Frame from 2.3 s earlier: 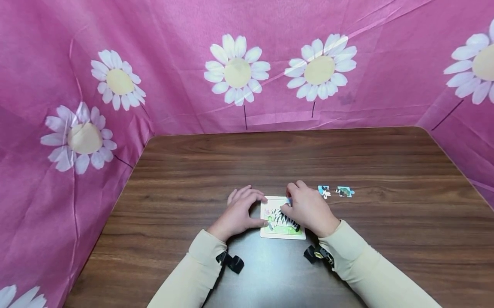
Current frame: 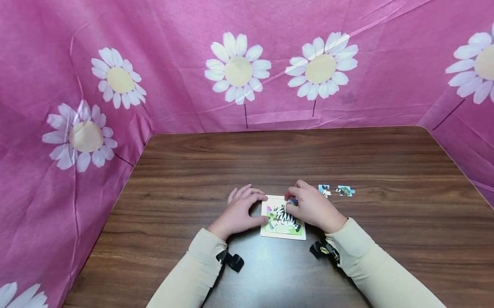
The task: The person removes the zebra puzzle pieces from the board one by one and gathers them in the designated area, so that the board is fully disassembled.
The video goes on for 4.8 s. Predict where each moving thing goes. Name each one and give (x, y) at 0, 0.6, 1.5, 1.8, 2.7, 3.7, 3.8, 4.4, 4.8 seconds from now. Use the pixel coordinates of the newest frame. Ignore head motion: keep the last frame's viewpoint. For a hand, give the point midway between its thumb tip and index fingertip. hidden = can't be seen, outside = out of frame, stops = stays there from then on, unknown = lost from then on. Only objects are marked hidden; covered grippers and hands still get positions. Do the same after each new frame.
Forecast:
blue and green corner puzzle piece: (293, 201) (292, 205) (293, 206) (294, 206) (299, 195) (327, 189) (331, 189) (346, 189) (353, 189)
right hand: (294, 206) (292, 206) (294, 205) (299, 210) (303, 196) (339, 186) (344, 186) (359, 185) (367, 185)

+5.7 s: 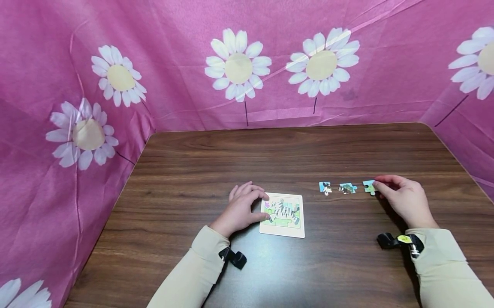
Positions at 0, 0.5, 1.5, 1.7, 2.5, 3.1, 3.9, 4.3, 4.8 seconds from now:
right hand: (384, 183) (386, 184) (351, 181) (328, 185) (286, 197) (276, 204) (277, 208) (277, 210) (282, 205)

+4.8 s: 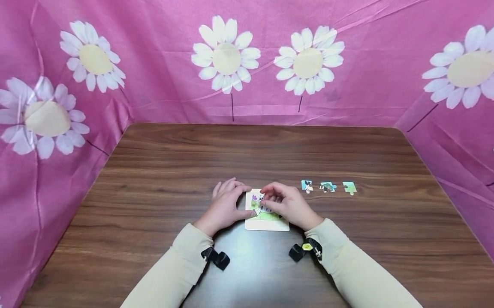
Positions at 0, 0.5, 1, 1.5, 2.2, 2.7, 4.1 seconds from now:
puzzle piece with pink zebra muzzle: (257, 200) (265, 197) (273, 197) (289, 198) (303, 197) (307, 200) (313, 196)
right hand: (266, 200) (274, 196) (283, 198) (300, 198) (316, 199) (321, 202) (318, 194)

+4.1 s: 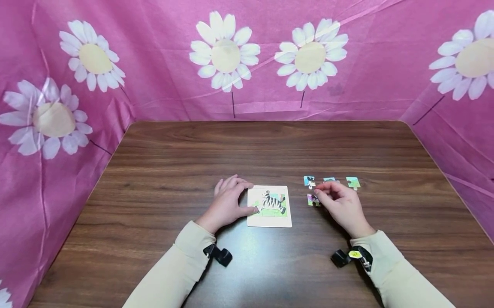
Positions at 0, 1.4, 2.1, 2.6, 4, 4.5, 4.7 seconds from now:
black and white striped puzzle piece: (269, 200) (268, 197) (269, 195) (270, 196) (283, 188) (298, 188) (302, 189)
right hand: (322, 193) (271, 198) (272, 198) (275, 200) (292, 184) (307, 182) (313, 183)

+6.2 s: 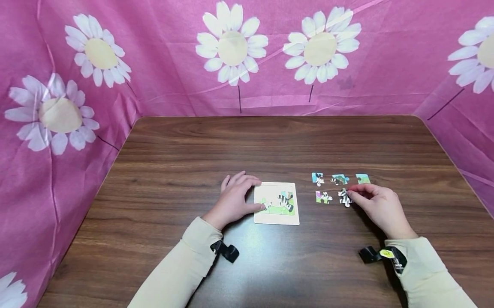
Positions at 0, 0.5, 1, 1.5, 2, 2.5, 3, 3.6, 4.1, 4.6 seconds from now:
blue puzzle piece with zebra rump: (286, 198) (286, 198) (286, 198) (286, 198) (286, 198) (285, 197) (287, 190) (291, 195) (304, 196) (319, 195)
right hand: (356, 193) (357, 195) (353, 191) (316, 205) (293, 198) (294, 200) (297, 193) (302, 189) (315, 192) (333, 191)

